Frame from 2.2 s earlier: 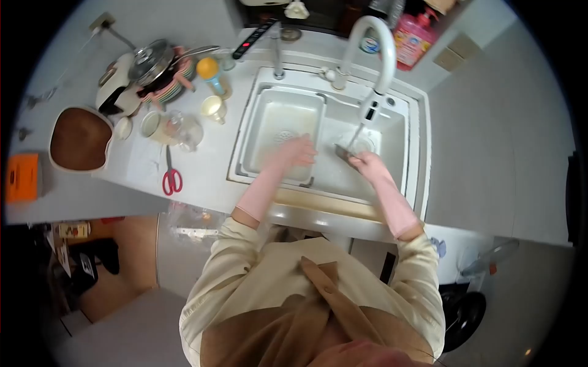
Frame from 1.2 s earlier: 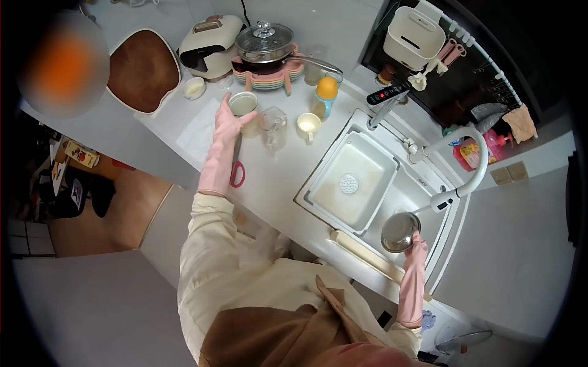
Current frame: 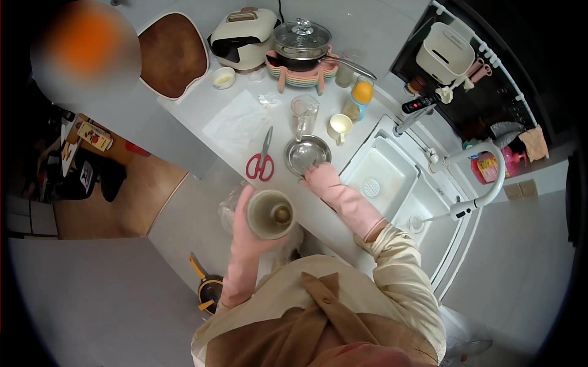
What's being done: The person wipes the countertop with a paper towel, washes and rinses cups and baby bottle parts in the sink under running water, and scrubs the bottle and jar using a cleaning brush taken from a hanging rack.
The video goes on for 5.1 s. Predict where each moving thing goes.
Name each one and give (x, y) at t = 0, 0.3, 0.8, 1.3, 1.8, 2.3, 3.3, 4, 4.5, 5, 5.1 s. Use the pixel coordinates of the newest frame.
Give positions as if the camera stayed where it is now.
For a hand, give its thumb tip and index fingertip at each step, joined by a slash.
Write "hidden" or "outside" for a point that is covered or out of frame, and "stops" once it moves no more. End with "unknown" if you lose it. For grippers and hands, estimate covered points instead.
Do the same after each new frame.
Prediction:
tall beige blender jar: (271, 215) (353, 222) (431, 242) (408, 225) stops
white paper towel: (236, 123) (236, 123) (236, 123) (236, 123) (236, 123) (224, 113) (238, 126) (193, 134) (201, 107) (256, 130) (248, 117)
red-handled scissors: (262, 159) (262, 159) (262, 159) (262, 159) (262, 159) (262, 159) (262, 159) (262, 159) (264, 159) (252, 156) (248, 152)
left hand: (289, 235)/(258, 186) (357, 246)/(356, 194) (418, 260)/(427, 224) (342, 234)/(338, 221) (241, 140)/(216, 128) (218, 122)/(212, 122) (221, 144)/(233, 130) (190, 153)/(190, 136) (193, 115)/(196, 107) (244, 132)/(249, 126) (239, 122)/(243, 115)
right hand: (304, 180)/(310, 175) (379, 196)/(373, 190) (441, 245)/(437, 250) (412, 227)/(408, 232) (431, 241)/(429, 242) (434, 244)/(432, 247) (410, 230)/(410, 233) (261, 194)/(260, 169) (252, 183)/(257, 180) (236, 178)/(242, 177) (233, 172)/(238, 172)

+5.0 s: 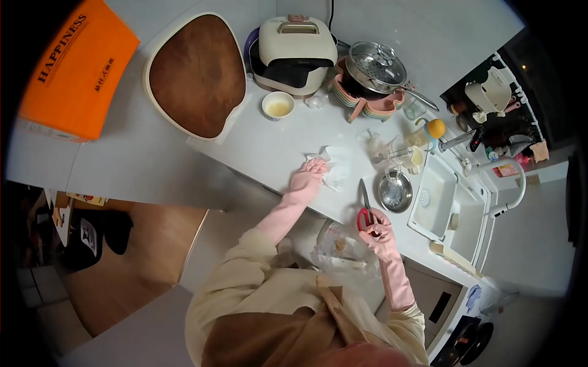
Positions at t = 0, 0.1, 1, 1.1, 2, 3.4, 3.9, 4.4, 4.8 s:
white paper towel: (330, 166) (317, 152) (323, 154) (308, 136) (290, 187) (242, 158) (273, 117) (320, 106) (354, 172)
red-handled scissors: (367, 209) (368, 208) (374, 209) (373, 207) (284, 134) (282, 142) stops
small clear plastic cap: (316, 100) (316, 100) (316, 100) (316, 100) (316, 100) (318, 120) (315, 117) (341, 178) (359, 192)
left hand: (317, 170)/(318, 162) (308, 159)/(309, 150) (303, 154)/(307, 147) (293, 136)/(297, 129) (270, 201)/(277, 187) (228, 175)/(234, 156) (263, 142)/(268, 127) (328, 121)/(328, 110) (335, 174)/(341, 169)
right hand: (361, 236)/(365, 233) (363, 233)/(366, 231) (367, 235)/(372, 232) (367, 234)/(371, 232) (286, 156)/(290, 152) (318, 129)/(317, 131) (325, 123)/(329, 123) (353, 180)/(350, 183) (370, 195)/(367, 191)

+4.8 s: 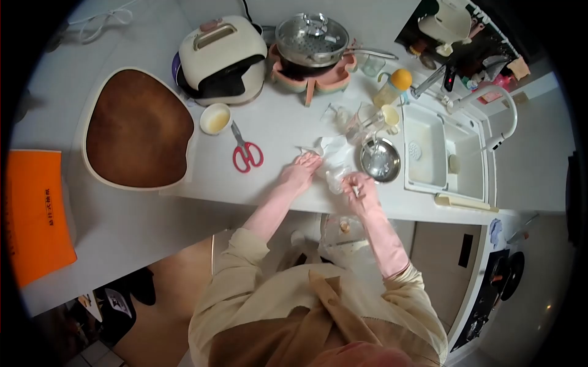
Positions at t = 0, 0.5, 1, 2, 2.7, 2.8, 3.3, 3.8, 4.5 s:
tall beige blender jar: (454, 164) (454, 164) (454, 164) (454, 164) (456, 166) (450, 164) (454, 170) (463, 180) (460, 180)
white paper towel: (331, 155) (308, 155) (348, 217) (265, 149) stops
clear measuring cup with handle: (366, 123) (366, 123) (366, 123) (366, 123) (361, 124) (366, 123) (467, 161) (443, 162) (455, 169)
small clear plastic cap: (338, 182) (380, 197) (387, 202) hidden hidden hidden hidden hidden hidden
left hand: (311, 166)/(316, 158) (301, 175)/(293, 161) (331, 216)/(336, 210) (338, 176)/(318, 171) (356, 135)/(359, 141) (362, 139)/(363, 143) (464, 167)/(462, 170) (439, 169)/(439, 174) (457, 173)/(452, 174)
right hand: (352, 177)/(348, 175) (384, 202)/(383, 200) (382, 199)/(381, 195) (467, 191)/(468, 177) (463, 170)/(459, 173) (456, 167)/(454, 172) (461, 175)/(459, 176) (470, 181)/(467, 181) (466, 180)/(464, 181)

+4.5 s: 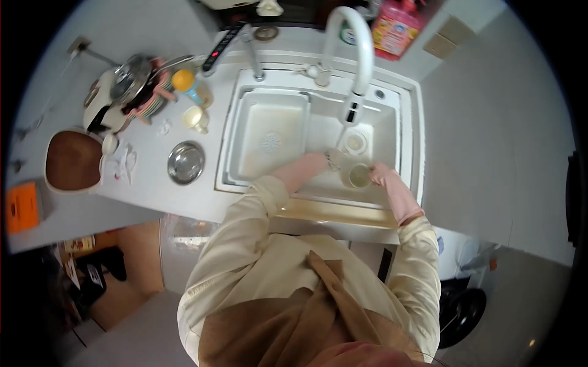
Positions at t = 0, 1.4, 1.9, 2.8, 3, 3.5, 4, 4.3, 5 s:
stainless steel bowl: (186, 162) (184, 169) (279, 119) (267, 133) (258, 153) (265, 159) stops
clear measuring cup with handle: (336, 161) (330, 161) (330, 161) (330, 161) (330, 161) (330, 161) (333, 162) (331, 162) (314, 155)
left hand: (330, 166)/(324, 168) (178, 186)/(177, 188) (252, 125)/(253, 126) (250, 137)/(250, 135) (239, 151)/(237, 147) (250, 153)/(247, 153) (325, 159)/(319, 163) (322, 167)/(318, 167) (302, 154)/(305, 161)
right hand: (370, 176)/(371, 177) (362, 163)/(366, 157) (364, 172)/(368, 164) (385, 186)/(387, 179) (380, 178)/(382, 171) (380, 174)/(377, 166) (376, 175)/(380, 168) (375, 177)/(378, 169) (371, 183)/(371, 179)

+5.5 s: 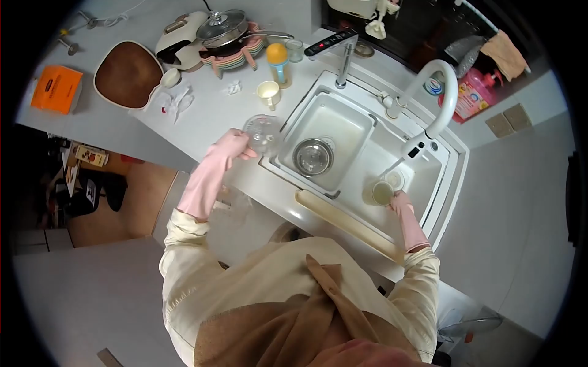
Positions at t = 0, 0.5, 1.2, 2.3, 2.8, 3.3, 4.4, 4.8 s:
tall beige blender jar: (379, 192) (375, 178) (373, 177) (382, 192) (395, 197) (317, 128) (237, 101) (237, 101)
clear measuring cup with handle: (262, 134) (212, 127) (211, 113) stops
small cream cup: (268, 93) (268, 93) (268, 93) (280, 118) (274, 133) (214, 165) (333, 155) (391, 170)
left hand: (246, 136)/(251, 145) (197, 132)/(203, 133) (272, 110)/(260, 111) (272, 129)/(270, 136) (277, 148)/(276, 156) (229, 178)/(229, 177) (318, 162)/(320, 157) (379, 170)/(380, 167)
right hand: (392, 199)/(390, 198) (385, 183)/(383, 185) (372, 181)/(382, 167) (377, 199)/(397, 183) (386, 210)/(413, 183) (303, 147)/(320, 102) (350, 156)/(355, 144) (392, 195)/(400, 177)

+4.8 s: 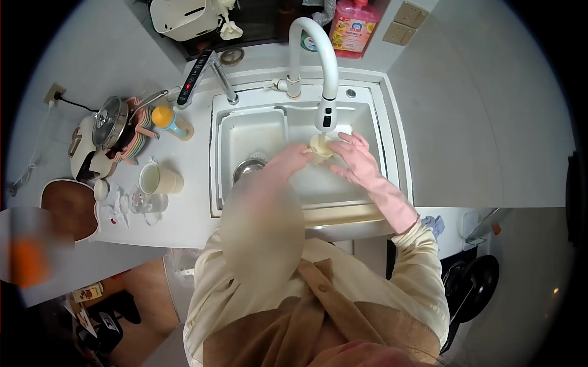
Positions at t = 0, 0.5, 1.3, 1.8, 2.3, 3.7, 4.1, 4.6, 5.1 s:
tall beige blender jar: (160, 179) (160, 179) (160, 179) (160, 179) (160, 179) (160, 179) (160, 179) (157, 176) (151, 169)
small cream cup: (321, 146) (315, 147) (321, 157) (322, 151) (322, 152) (310, 172) (192, 147) (165, 154) (164, 154)
left hand: (310, 154)/(311, 150) (313, 148)/(310, 147) (316, 148)/(316, 148) (320, 146)/(317, 144) (322, 144)/(319, 146) (309, 183)/(294, 157) (186, 191)/(173, 196) (166, 184)/(165, 190) (162, 176)/(160, 183)
right hand: (334, 170)/(330, 149) (312, 160)/(311, 148) (320, 156)/(317, 159) (318, 163)/(316, 159) (324, 147)/(330, 148) (307, 162)/(304, 168) (192, 162)/(195, 158) (168, 166)/(163, 160) (155, 137)/(158, 104)

